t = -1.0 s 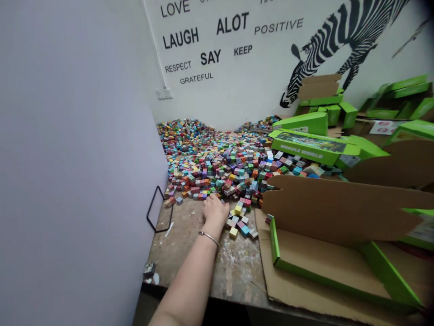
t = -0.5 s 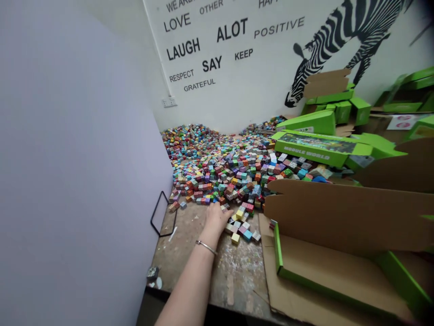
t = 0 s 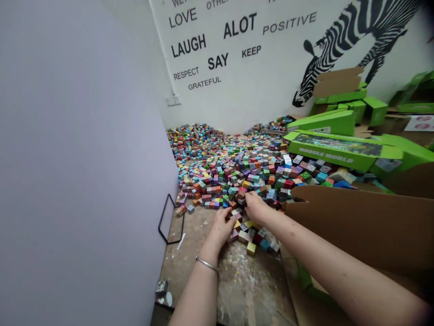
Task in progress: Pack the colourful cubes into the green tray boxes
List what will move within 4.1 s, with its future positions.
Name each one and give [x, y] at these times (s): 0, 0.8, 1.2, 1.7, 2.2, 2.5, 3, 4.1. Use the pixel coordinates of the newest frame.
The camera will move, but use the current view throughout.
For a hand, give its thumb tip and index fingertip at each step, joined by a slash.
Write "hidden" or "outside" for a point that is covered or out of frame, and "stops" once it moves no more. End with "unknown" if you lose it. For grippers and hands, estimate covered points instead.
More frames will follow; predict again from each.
dark red and green patterned cube cluster: [241, 197] [279, 230] [319, 253] [306, 248] hidden hidden hidden hidden
white, yellow and pink cube cluster: hidden hidden hidden [235, 225] [233, 227] [232, 225] [232, 226] [224, 221]
left hand: [235, 218]/[234, 209] [241, 220]/[236, 209] [238, 219]/[236, 209] [231, 215]/[229, 214] [226, 218]/[224, 224] [225, 217]/[224, 223] [225, 216]/[223, 220] [210, 209]/[211, 210]
right hand: [243, 209]/[240, 199] [277, 237]/[270, 214] [315, 260]/[318, 240] [309, 246]/[304, 247] [239, 219]/[239, 220] [247, 222]/[241, 223] [245, 228]/[242, 229] [223, 240]/[227, 218]

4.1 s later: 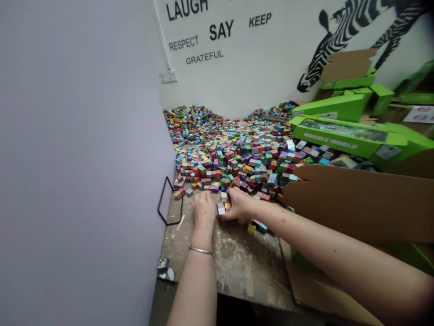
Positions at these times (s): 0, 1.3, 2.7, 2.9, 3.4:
white, yellow and pink cube cluster: [224, 204] [333, 244] [318, 236] [315, 240] [308, 238]
left hand: [210, 193]/[210, 194] [328, 260]/[326, 245] [310, 241]/[310, 227] [309, 240]/[310, 227] [307, 243]/[311, 232]
right hand: [223, 222]/[227, 202] [344, 245]/[335, 231] [317, 246]/[321, 239] [323, 246]/[320, 245] [313, 238]/[305, 237]

